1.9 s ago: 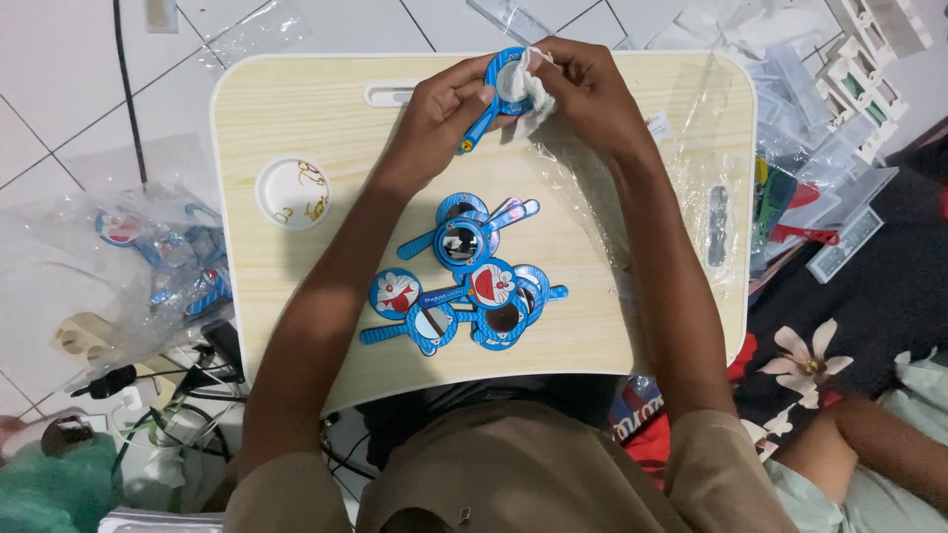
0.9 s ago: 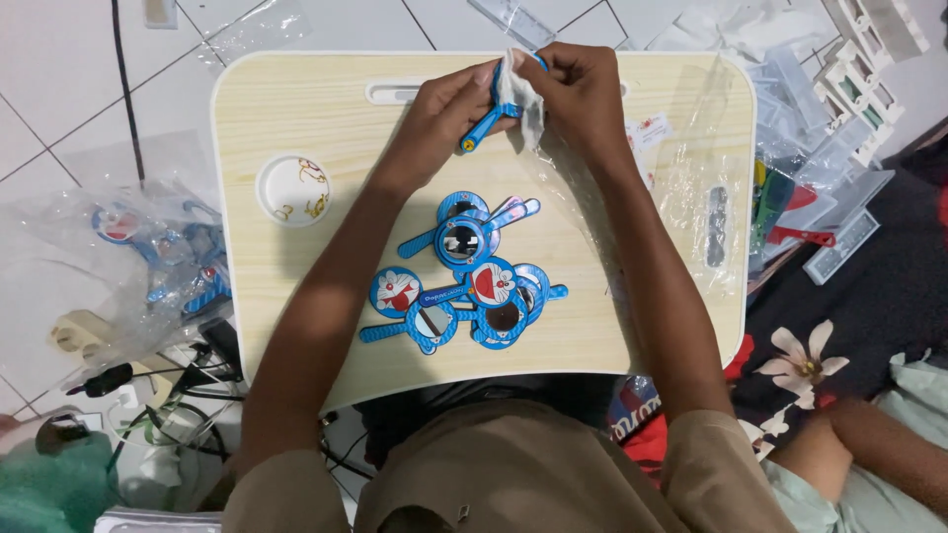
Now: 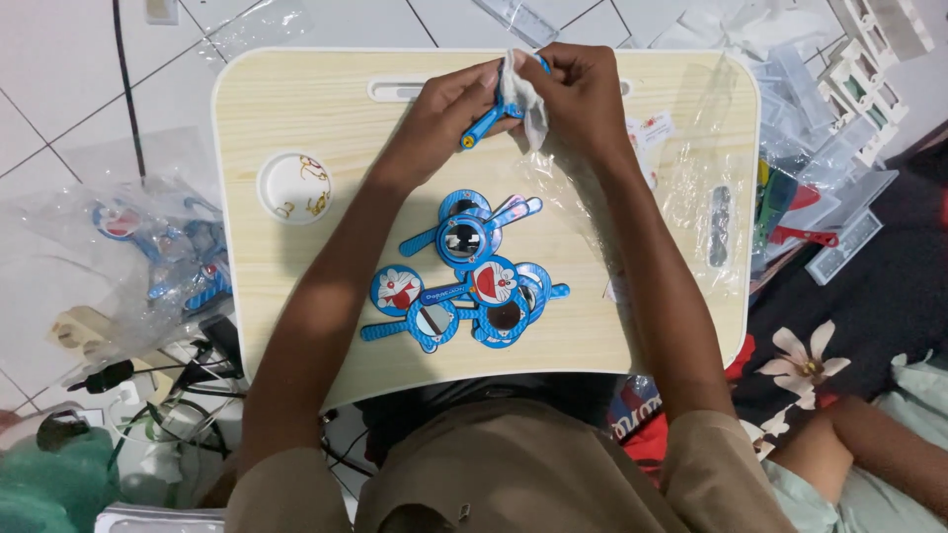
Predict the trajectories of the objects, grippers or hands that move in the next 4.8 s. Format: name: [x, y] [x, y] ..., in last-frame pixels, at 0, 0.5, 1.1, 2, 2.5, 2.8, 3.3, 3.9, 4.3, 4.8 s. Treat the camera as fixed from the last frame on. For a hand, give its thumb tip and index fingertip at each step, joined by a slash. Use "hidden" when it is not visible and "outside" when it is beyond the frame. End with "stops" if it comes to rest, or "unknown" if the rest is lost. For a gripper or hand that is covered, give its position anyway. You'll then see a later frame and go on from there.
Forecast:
blue Doraemon hand mirror: [504, 95] [510, 92] [510, 95] [512, 89] [497, 69] [499, 70] [475, 97] [475, 90] [476, 98] [479, 102]
crumpled white tissue: [526, 96] [544, 118] [541, 94] [531, 110] [547, 116] [522, 82] [488, 80] [464, 120] [483, 99] [486, 100]
left hand: [493, 84]/[516, 65] [495, 97]/[511, 58] [499, 102]/[514, 56] [500, 99]/[517, 55] [485, 79]/[486, 9] [475, 59]/[520, 39] [462, 56]/[519, 66] [456, 59]/[505, 60] [461, 64]/[503, 52] [468, 62]/[508, 64]
right hand: [515, 61]/[522, 95] [530, 112]/[522, 80] [536, 73]/[520, 76] [528, 83]/[516, 77] [529, 91]/[550, 98] [531, 56]/[543, 62] [496, 75]/[494, 62] [475, 112]/[466, 105] [489, 97]/[491, 98] [487, 100]/[480, 92]

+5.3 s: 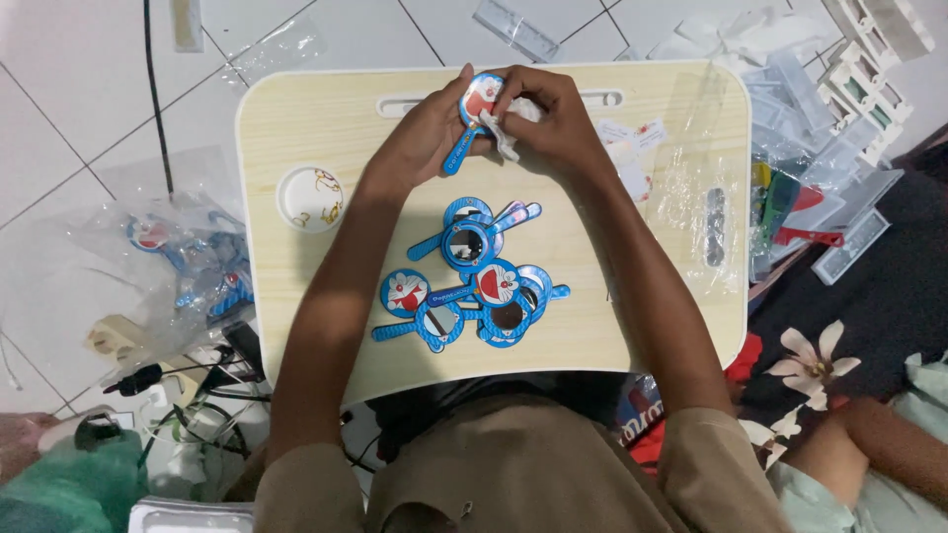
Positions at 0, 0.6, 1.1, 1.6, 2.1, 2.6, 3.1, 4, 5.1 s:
crumpled white tissue: [510, 126] [511, 107] [511, 104] [488, 117] [517, 117] [504, 107] [498, 111] [498, 120] [489, 113]
right hand: [504, 126]/[500, 120] [496, 105]/[495, 97] [504, 105]/[502, 91] [482, 115]/[474, 100] [512, 118]/[509, 110] [483, 108]/[495, 80] [474, 126]/[482, 86] [490, 141]/[486, 107] [472, 109]/[485, 129]

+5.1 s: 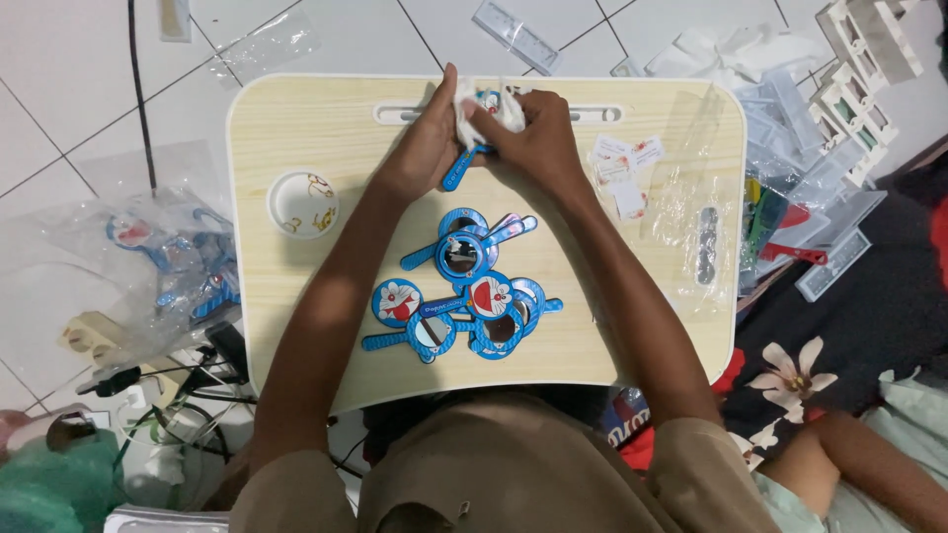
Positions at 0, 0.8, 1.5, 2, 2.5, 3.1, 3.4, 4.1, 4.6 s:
crumpled white tissue: [487, 117] [510, 132] [509, 148] [488, 111] [497, 156] [502, 117] [485, 151] [485, 144] [495, 160]
left hand: [448, 73]/[504, 87] [464, 90]/[499, 115] [460, 87]/[501, 111] [464, 91]/[501, 98] [463, 96]/[496, 106] [462, 88]/[498, 115] [469, 93]/[498, 119] [468, 93]/[502, 108] [467, 91]/[502, 117]
right hand: [470, 113]/[483, 133] [506, 148]/[508, 109] [497, 146]/[485, 117] [493, 92]/[489, 134] [489, 161]/[484, 117] [506, 114]/[511, 111] [478, 147]/[485, 130] [478, 136]/[484, 129] [492, 151]/[487, 137]

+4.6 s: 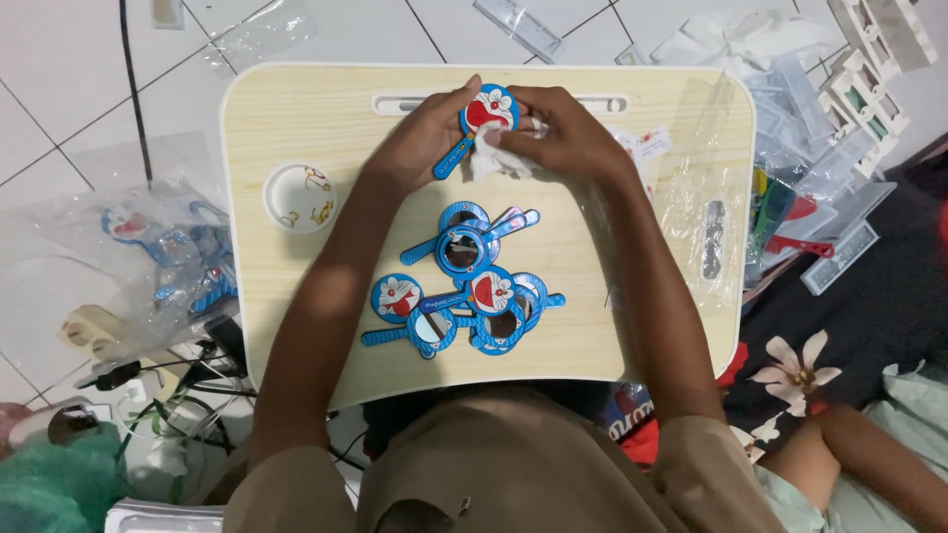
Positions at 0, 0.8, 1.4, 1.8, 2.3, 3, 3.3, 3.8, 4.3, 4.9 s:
blue Doraemon hand mirror: [483, 121] [483, 122] [484, 122] [484, 119] [483, 117] [481, 111] [480, 110] [475, 112] [468, 110] [489, 163]
crumpled white tissue: [498, 154] [500, 159] [494, 132] [494, 132] [497, 154] [493, 138] [494, 156] [494, 117] [504, 118] [507, 205]
left hand: [470, 83]/[505, 111] [472, 86]/[507, 116] [473, 84]/[509, 104] [472, 84]/[510, 113] [470, 79]/[510, 102] [459, 70]/[513, 90] [457, 67]/[510, 90] [459, 69]/[507, 84] [452, 75]/[501, 84] [468, 133]/[526, 134]
right hand: [494, 145]/[490, 131] [487, 144]/[489, 135] [483, 109]/[497, 131] [484, 106]/[485, 120] [481, 143]/[486, 116] [482, 112]/[481, 105] [482, 127]/[483, 109] [496, 83]/[486, 108] [537, 95]/[518, 73] [597, 191]/[596, 211]

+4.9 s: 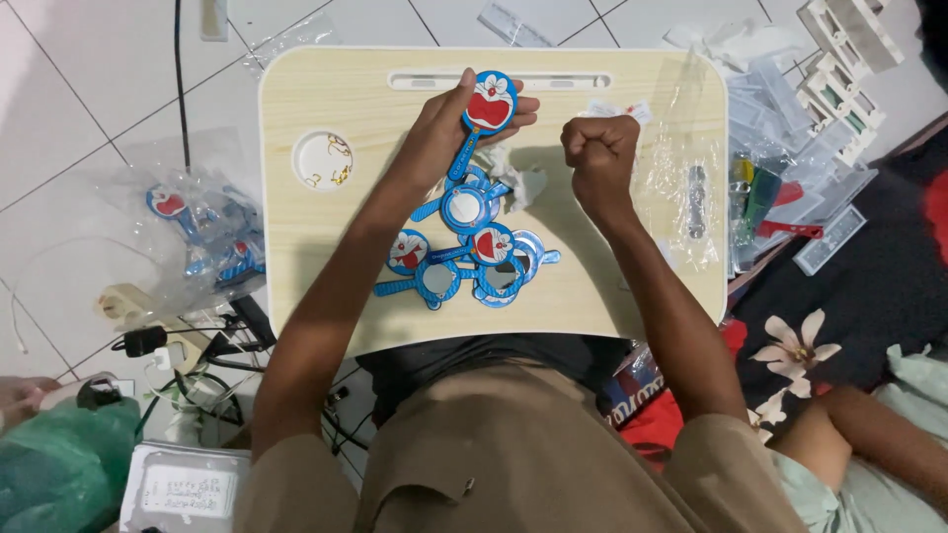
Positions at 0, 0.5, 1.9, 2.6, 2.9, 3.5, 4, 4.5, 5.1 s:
blue Doraemon hand mirror: [484, 113] [560, 225] [721, 228] [539, 221] [416, 204] [442, 219] [470, 233] [470, 230] [484, 220]
crumpled white tissue: [512, 175] [512, 175] [512, 175] [512, 175] [512, 175] [435, 199] [484, 221] [520, 195] [481, 221]
clear plastic sleeve: hidden [641, 223] [620, 216] hidden hidden hidden hidden hidden hidden
left hand: [466, 78]/[517, 93] [561, 207]/[565, 223] [627, 153]/[620, 136] [524, 220]/[534, 206] [397, 188]/[407, 160] [410, 200]/[443, 155] [467, 233]/[465, 192] [507, 227]/[481, 211] [439, 205]/[491, 167]
right hand: [581, 151]/[580, 167] [558, 277]/[552, 270] [767, 262]/[757, 265] [589, 255]/[581, 247] [490, 176]/[493, 123] [433, 227]/[431, 231] [471, 199]/[462, 183] [519, 208]/[533, 192] [482, 231]/[477, 219]

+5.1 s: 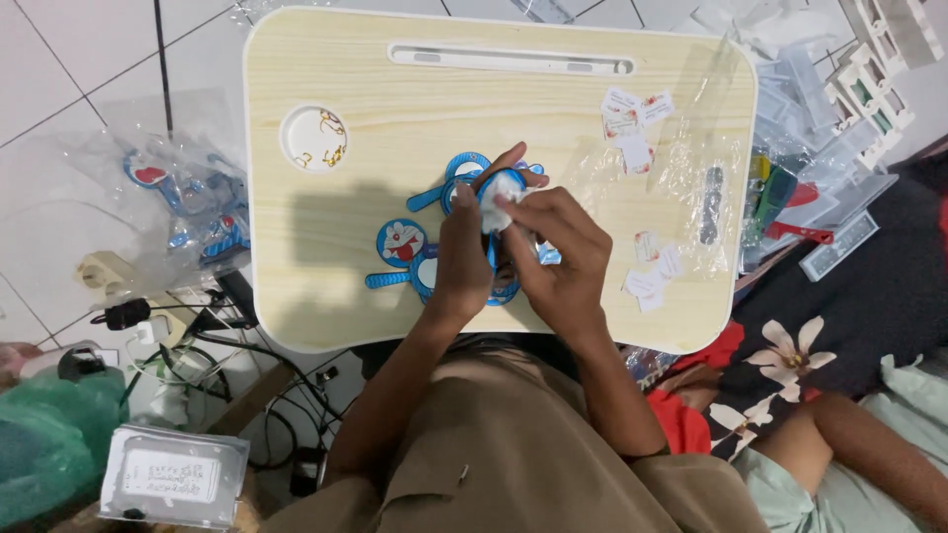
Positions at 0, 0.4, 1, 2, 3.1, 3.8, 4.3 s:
blue Doraemon hand mirror: [501, 204] [507, 207] [491, 204] [494, 234] [489, 222] [581, 216] [651, 223]
crumpled white tissue: [499, 207] [522, 207] [505, 206] [506, 197] [500, 210] [655, 234] hidden
left hand: [453, 186]/[510, 145] [473, 173]/[531, 134] [455, 173]/[507, 134] [469, 197]/[506, 150] [462, 213]/[487, 151] [552, 203]/[567, 157] [633, 198]/[639, 148]
right hand: [500, 219]/[496, 205] [516, 209]/[515, 201] [505, 213]/[490, 205] [515, 195]/[508, 178] [516, 210]/[511, 203] [611, 284]/[619, 264] [614, 291]/[635, 259]

